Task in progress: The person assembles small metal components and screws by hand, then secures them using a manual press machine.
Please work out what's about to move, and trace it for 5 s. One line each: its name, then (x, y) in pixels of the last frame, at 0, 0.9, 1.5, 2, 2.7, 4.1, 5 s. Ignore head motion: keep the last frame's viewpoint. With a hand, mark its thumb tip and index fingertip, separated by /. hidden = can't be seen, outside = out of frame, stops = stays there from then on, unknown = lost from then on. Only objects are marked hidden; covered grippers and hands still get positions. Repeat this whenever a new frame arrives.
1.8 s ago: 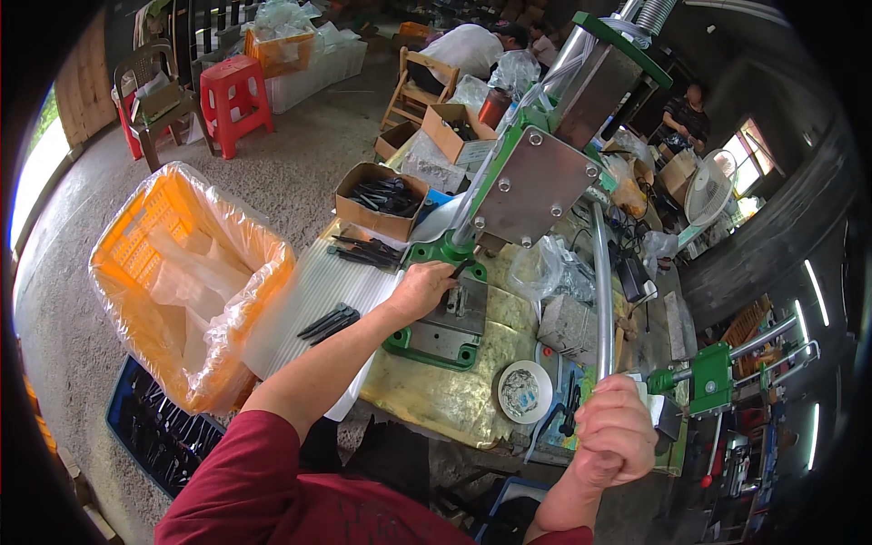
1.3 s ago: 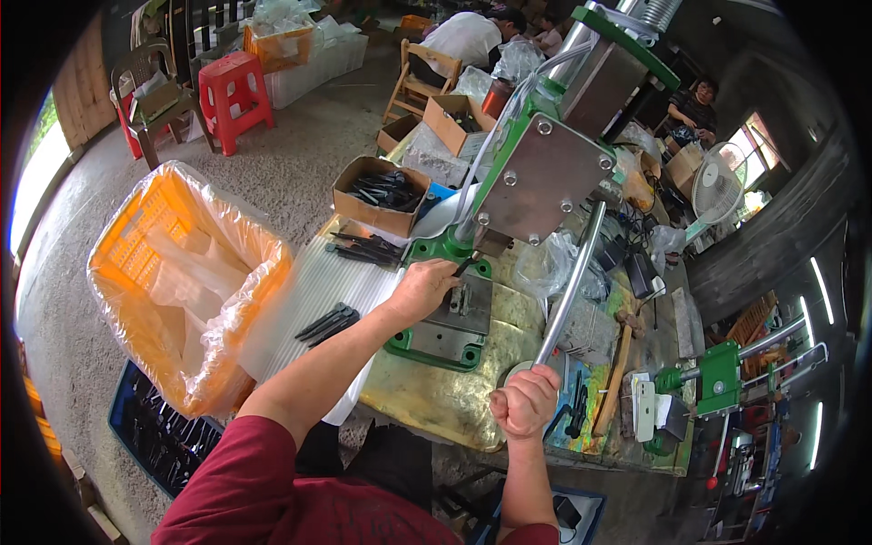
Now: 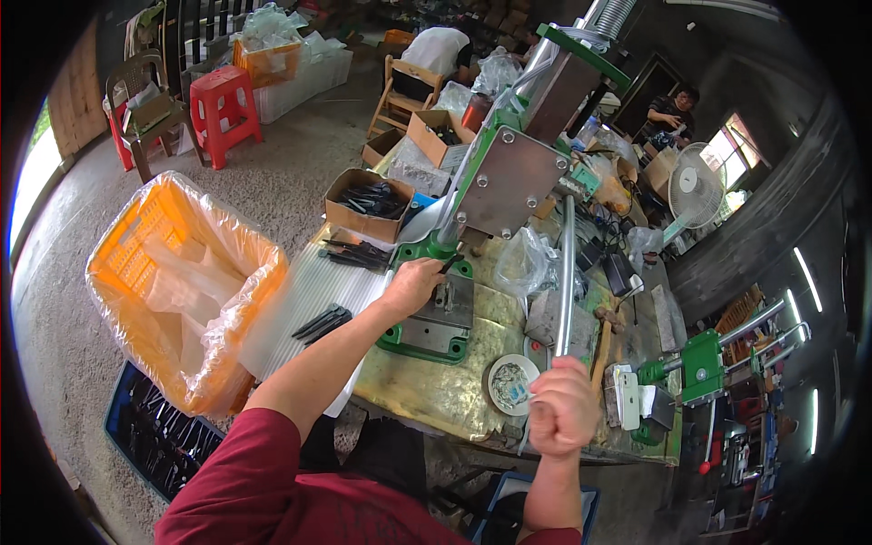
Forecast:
black tweezer-like piece: (446, 266) (449, 257) (392, 270) (335, 280) (318, 309) hidden hidden
black tweezer-like piece: hidden hidden hidden hidden hidden (330, 245) (393, 404)
left hand: (444, 275)/(436, 273) (449, 266)/(439, 265) (401, 273)/(405, 279) (343, 284)/(350, 285) (315, 322)/(309, 317) (331, 264)/(337, 252) (390, 414)/(394, 389)
right hand: (526, 394)/(536, 397) (550, 393)/(556, 394) (584, 412)/(575, 390) (603, 432)/(603, 420) (494, 431)/(494, 427) (457, 416)/(457, 414) (432, 407)/(432, 407)

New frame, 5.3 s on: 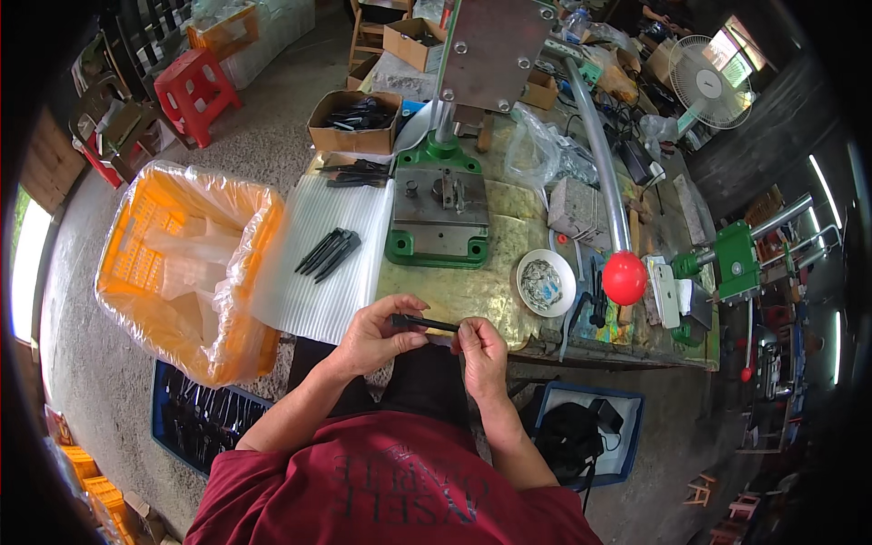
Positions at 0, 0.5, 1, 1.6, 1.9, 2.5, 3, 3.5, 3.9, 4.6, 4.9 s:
black tweezer-like piece: (425, 323) (434, 314) (415, 309) (409, 321) (414, 324) (414, 326) (419, 325) (456, 313) (451, 319) (418, 304) (415, 304)
small metal component: hidden hidden hidden hidden hidden (553, 281) (557, 286) hidden hidden (450, 337) (449, 333)
left hand: (424, 336)/(425, 303) (447, 327)/(452, 317) (431, 322)/(435, 320) (423, 335)/(426, 332) (427, 339)/(431, 336) (428, 341)/(430, 339) (433, 340)/(435, 340) (463, 327)/(461, 321) (451, 334)/(446, 326) (430, 313)/(438, 310) unknown
right hand: (464, 323)/(457, 328) (468, 326)/(455, 336) (503, 320)/(499, 319) (542, 286)/(544, 286) (541, 284)/(539, 281) (557, 280)/(555, 278) (562, 279)/(560, 284) (493, 313)/(488, 323) (466, 323)/(460, 332) (460, 326)/(458, 332) (457, 327)/(453, 336)

